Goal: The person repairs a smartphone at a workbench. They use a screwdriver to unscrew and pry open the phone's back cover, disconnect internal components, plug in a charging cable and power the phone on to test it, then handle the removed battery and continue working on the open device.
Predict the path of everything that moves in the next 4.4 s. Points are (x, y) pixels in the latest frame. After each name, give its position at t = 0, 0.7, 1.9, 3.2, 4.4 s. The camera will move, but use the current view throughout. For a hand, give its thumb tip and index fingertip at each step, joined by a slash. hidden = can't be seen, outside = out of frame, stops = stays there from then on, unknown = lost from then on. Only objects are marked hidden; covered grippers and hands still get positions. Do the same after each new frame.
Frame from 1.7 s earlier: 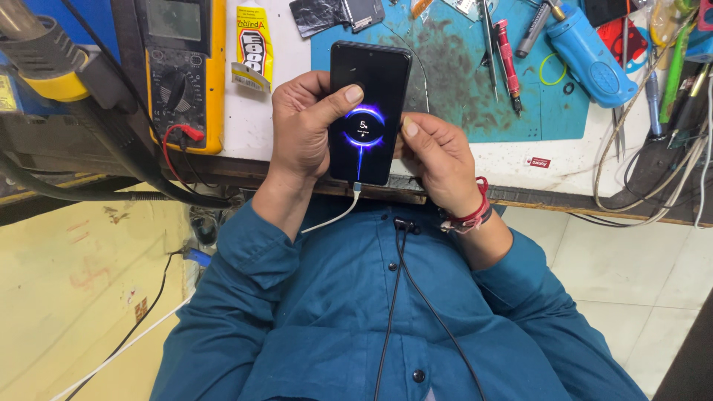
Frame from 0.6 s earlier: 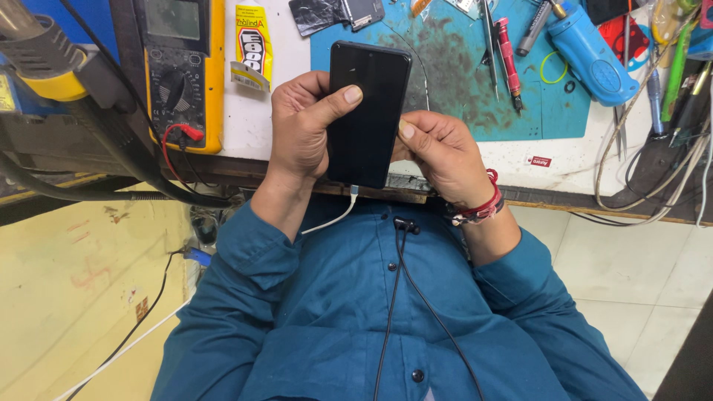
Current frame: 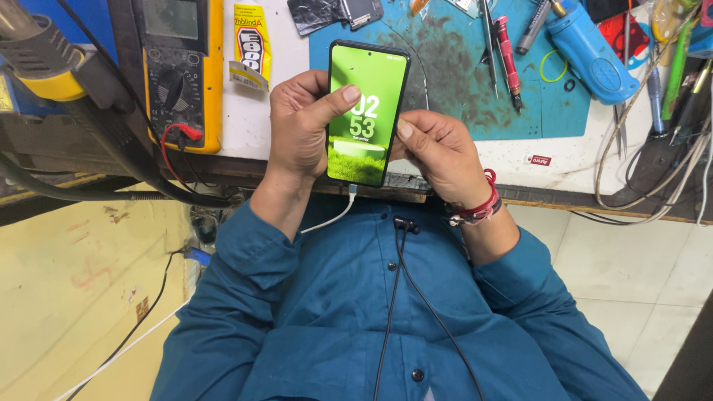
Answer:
smartphone with open back: (364, 115) (364, 114) (364, 115) (397, 110) (404, 117)
white charging cable: (334, 219) (334, 219) (334, 219) (334, 219) (187, 189)
left hand: (353, 93)/(353, 91) (354, 92)/(353, 91) (354, 92)/(351, 91) (371, 135)/(388, 103) (319, 135)/(322, 125)
right hand: (407, 126)/(384, 125) (405, 127)/(382, 124) (407, 128)/(384, 124) (481, 149)/(514, 115) (455, 137)/(467, 110)

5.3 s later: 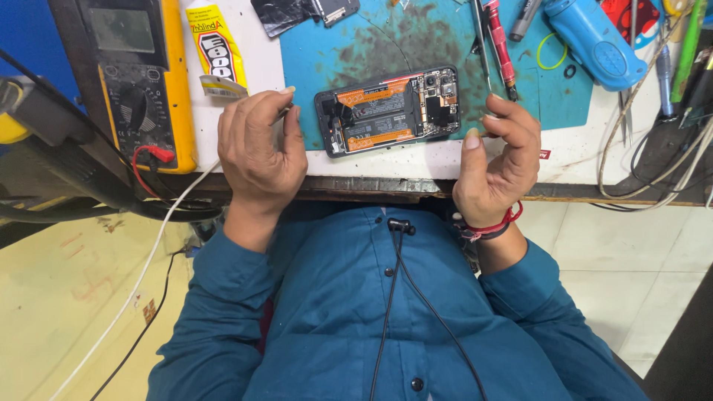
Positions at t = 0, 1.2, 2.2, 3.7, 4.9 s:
white charging cable: (169, 212) (169, 222) (146, 200) (172, 211) (197, 271)
left hand: (291, 109)/(283, 93) (357, 156)/(337, 113) (339, 151)/(338, 123) (352, 151)/(341, 109) (283, 138)/(273, 85)
right hand: (474, 134)/(491, 119) (447, 136)/(451, 127) (442, 132)/(446, 124) (438, 135)/(442, 127) (405, 140)/(416, 107)

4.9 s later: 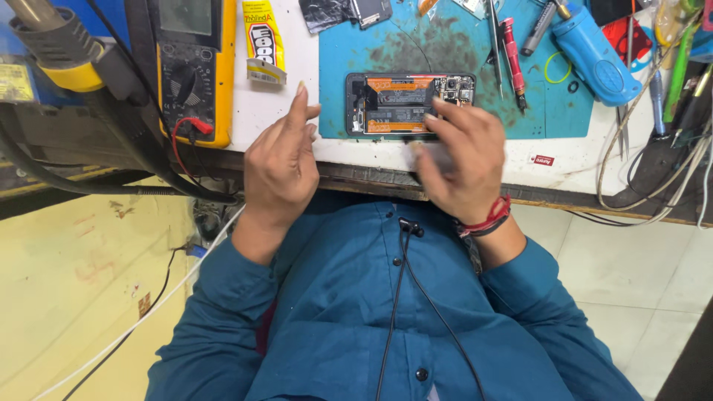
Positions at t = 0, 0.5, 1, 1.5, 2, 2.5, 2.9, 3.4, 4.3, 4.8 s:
smartphone with open back: (410, 105) (393, 101) (408, 139) (407, 136) (406, 135) (444, 82) (457, 64) (453, 76) stops
white charging cable: (212, 247) (215, 255) (191, 236) (229, 212) (234, 210) (195, 278) (236, 251) (241, 251) stops
left hand: (305, 132)/(304, 79) (325, 137)/(316, 101) (380, 172)/(390, 92) (403, 174)/(408, 153) (405, 172)/(410, 148) (346, 143)/(350, 105) (384, 175)/(397, 161) (390, 171)/(404, 158) (395, 171)/(410, 150) (397, 170)/(412, 152)
right hand: (417, 145)/(431, 113) (379, 139)/(378, 67) (415, 180)/(403, 113) (413, 149)/(410, 126) (410, 144)/(413, 123) (448, 122)/(448, 100) (458, 105)/(448, 88) (452, 120)/(440, 102) stops

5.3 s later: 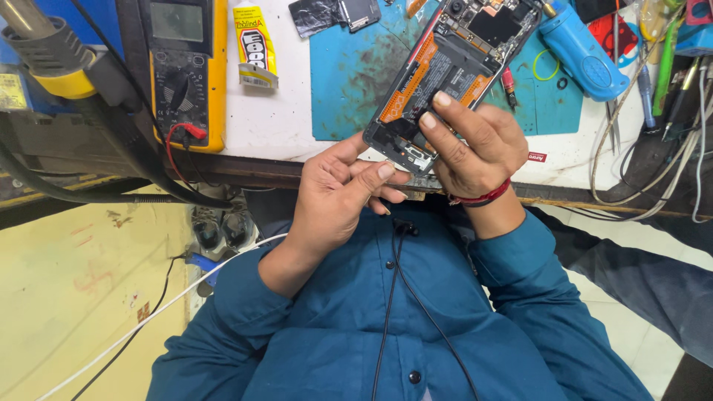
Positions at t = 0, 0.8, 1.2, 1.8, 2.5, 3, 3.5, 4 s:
smartphone with open back: (451, 80) (380, 105) (350, 110) (337, 85) (333, 90) stops
white charging cable: (243, 253) (325, 214) stops
black and orange phone battery: hidden hidden hidden hidden hidden hidden (575, 104) (523, 125)
left hand: (386, 166)/(392, 131) (405, 197)/(351, 70) (329, 163)/(372, 97) (293, 77)/(373, 66) (281, 75)/(370, 67) (280, 76)/(369, 67) stops
right hand: (434, 130)/(421, 117) (381, 161)/(379, 144) (412, 158)/(467, 130) unknown

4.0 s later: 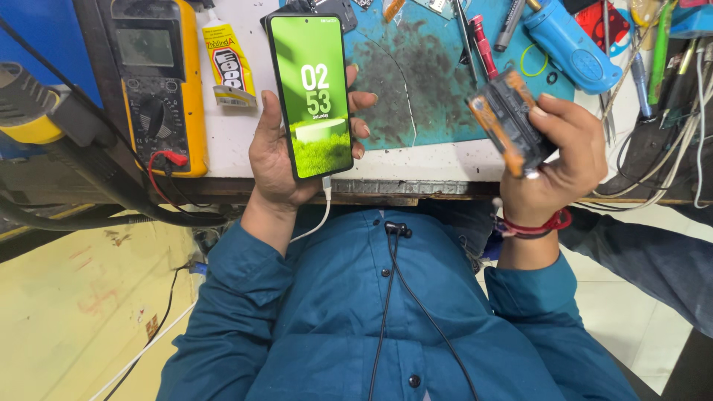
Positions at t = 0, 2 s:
right hand: (506, 122)/(532, 117) (491, 144)/(532, 150)

